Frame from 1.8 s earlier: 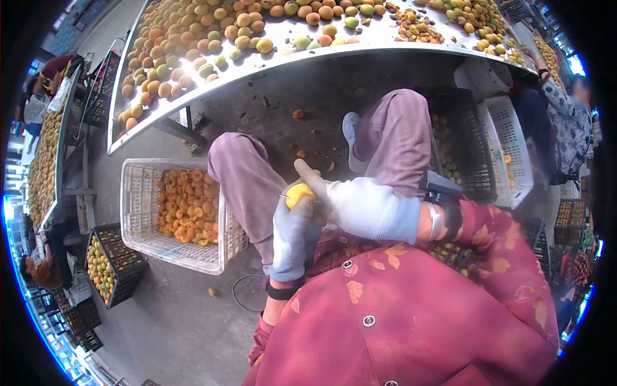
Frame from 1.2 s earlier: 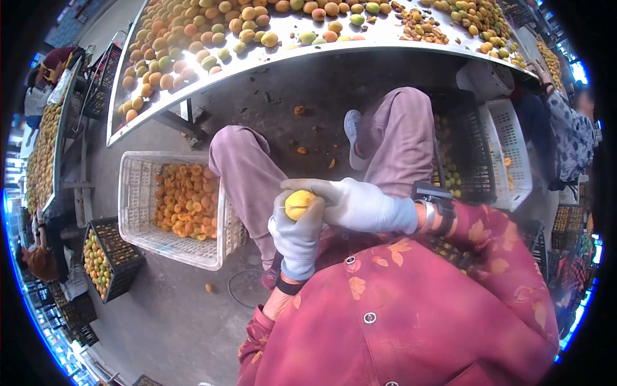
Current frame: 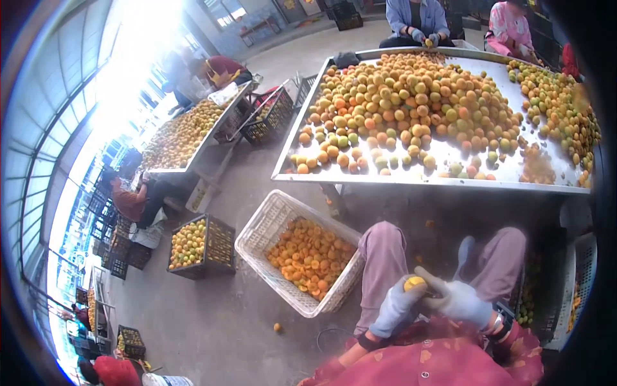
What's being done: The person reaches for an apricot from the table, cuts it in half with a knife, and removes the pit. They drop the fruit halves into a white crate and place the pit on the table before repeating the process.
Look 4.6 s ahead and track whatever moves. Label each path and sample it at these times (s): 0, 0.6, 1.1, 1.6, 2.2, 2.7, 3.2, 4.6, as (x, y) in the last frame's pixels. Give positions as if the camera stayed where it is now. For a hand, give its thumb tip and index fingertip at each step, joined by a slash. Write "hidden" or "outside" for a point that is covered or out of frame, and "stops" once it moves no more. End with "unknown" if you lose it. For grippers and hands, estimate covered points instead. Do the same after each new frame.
left hand: (422, 285)/(424, 280) (420, 278)/(425, 276) (412, 271)/(424, 272) (428, 278)/(425, 260) (431, 279)/(434, 275) (433, 282)/(434, 269) (434, 289)/(431, 260) (426, 286)/(427, 269)
right hand: (425, 305)/(424, 269) (428, 299)/(428, 263) (426, 295)/(427, 260) (433, 294)/(431, 260) (435, 298)/(441, 283) (437, 293)/(444, 287) (438, 298)/(443, 290) (431, 299)/(432, 278)

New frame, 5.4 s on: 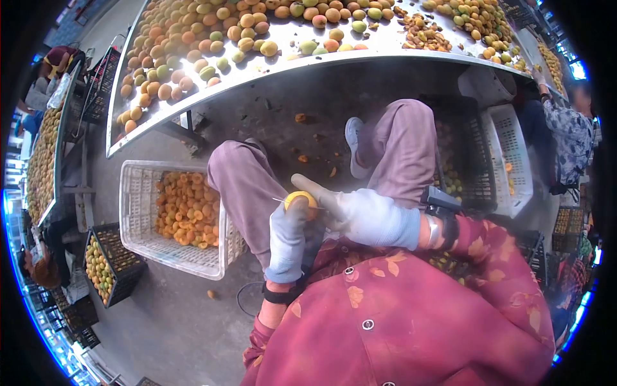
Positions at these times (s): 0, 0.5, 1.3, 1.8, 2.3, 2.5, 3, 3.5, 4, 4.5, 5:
curved knife with red handle: (310, 207) (299, 204) (297, 205) (318, 197) (325, 202) (324, 201) (317, 199) (337, 165) (344, 157) (382, 142) (499, 104)
yellow apricot: (300, 203) (299, 203) (299, 203) (304, 201) (303, 197) (306, 199) (311, 199) (293, 192) (343, 180) (373, 177) hidden
left hand: (299, 196)/(313, 207) (315, 205)/(304, 193) (318, 205)/(308, 195) (314, 205)/(305, 178) (311, 201)/(299, 179) (309, 201)/(304, 180) (322, 200)/(318, 186) (291, 196)/(310, 180) (354, 200)/(342, 162) (382, 188)/(378, 139) (353, 132)/(354, 107)
right hand: (332, 223)/(300, 175) (321, 223)/(300, 172) (320, 225)/(295, 183) (331, 216)/(311, 182) (333, 220)/(323, 174) (333, 220)/(324, 179) (330, 214)/(337, 203) (328, 201)/(318, 196) (333, 184)/(340, 175) (374, 156)/(357, 152) (488, 106)/(491, 114)

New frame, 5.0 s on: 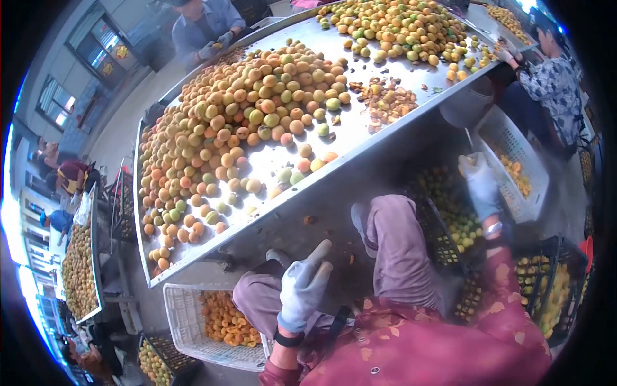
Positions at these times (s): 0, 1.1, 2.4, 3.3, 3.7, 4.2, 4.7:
curved knife with red handle: (472, 148) (385, 211) (337, 270) (300, 300) (277, 311) (284, 310) (291, 293)
orange apricot: hidden hidden (259, 281) (279, 311) (288, 319) (300, 318) (309, 322)
left hand: (328, 269)/(324, 247) (233, 159)/(222, 154) (274, 299)/(250, 245) (292, 322)/(269, 284) (300, 330)/(280, 293) (314, 331)/(294, 299) (320, 332)/(304, 303)
right hand: (461, 159)/(469, 160) (376, 221)/(368, 217) (339, 288)/(332, 280) (316, 317)/(284, 281) (288, 323)/(263, 281) (302, 309)/(266, 291) (301, 305)/(288, 287)

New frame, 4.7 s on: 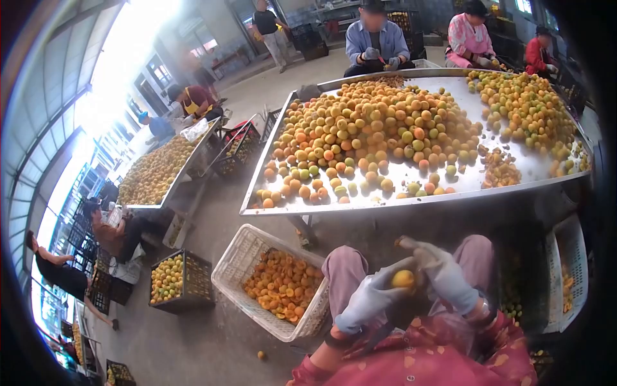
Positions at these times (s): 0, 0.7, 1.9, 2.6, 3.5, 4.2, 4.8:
curved knife with red handle: (413, 245) (405, 257) (396, 270) (427, 260) (396, 268) (388, 277) (415, 275)
orange apricot: (403, 281) (403, 287) (390, 288) (383, 280) (387, 288) (387, 293) (382, 284)
left hand: (407, 292)/(407, 265) (408, 297)/(404, 269) (394, 299)/(389, 273) (393, 291)/(388, 262) (392, 295)/(386, 270) (392, 302)/(390, 282) (389, 293)/(386, 266)
right hand: (419, 253)/(408, 244) (419, 273)/(412, 271) (407, 292)/(402, 259) (432, 273)/(418, 270) (402, 284)/(396, 257) (395, 292)/(389, 270) (419, 282)/(409, 282)

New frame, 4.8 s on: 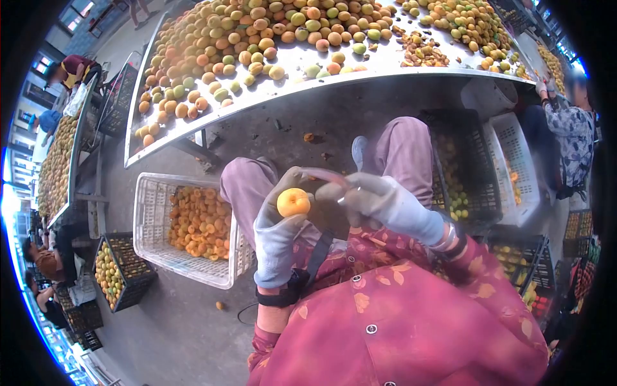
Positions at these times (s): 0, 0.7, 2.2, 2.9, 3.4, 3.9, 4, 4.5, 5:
curved knife with red handle: (337, 180) (337, 200) (314, 203) (315, 202) (320, 205) (320, 215) (332, 215) (326, 170) (166, 153)
orange apricot: (293, 203) (294, 206) (294, 193) (299, 193) (302, 195) (303, 205) (284, 203) (311, 216) (268, 222)
orange apricot half: hidden hidden hidden hidden hidden hidden hidden (330, 209) (164, 219)
left hand: (307, 214)/(291, 174) (305, 219)/(293, 180) (276, 195)/(313, 179) (296, 194)/(306, 179) (307, 196)/(307, 179) (307, 208)/(302, 181) (291, 208)/(290, 183) (329, 220)/(311, 190) (266, 235)/(267, 195)
right hand: (348, 191)/(332, 191) (344, 212)/(349, 203) (322, 220)/(325, 205) (324, 217)/(326, 207) (327, 222)/(332, 209) (324, 230)/(321, 218) (336, 221)/(330, 212) (317, 193)/(314, 197) (165, 185)/(170, 123)

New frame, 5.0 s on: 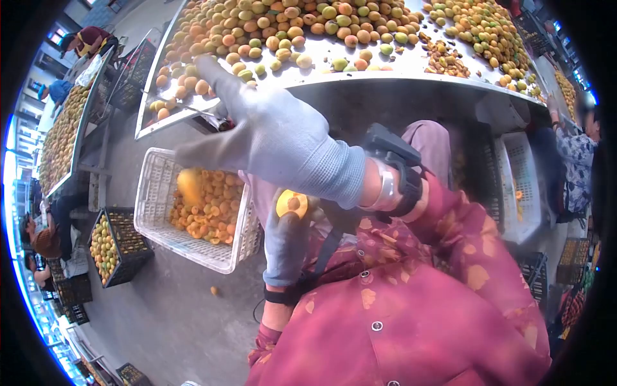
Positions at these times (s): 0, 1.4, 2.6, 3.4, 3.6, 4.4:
curved knife with red handle: (204, 113) (352, 188) (350, 186) (286, 204) (296, 197) (472, 40)
brown apricot pit: (293, 204) (287, 216) (289, 213) hidden hidden hidden
left hand: (291, 217)/(291, 177) (267, 199)/(296, 204) (273, 193)/(294, 202) (283, 189)/(293, 182) (284, 179)/(291, 170) (187, 189)/(183, 186)
right hand: (199, 146)/(211, 84) (308, 210)/(299, 204) (327, 185)/(307, 196) (303, 214)/(295, 184) (308, 209)/(302, 178) (462, 37)/(478, 37)

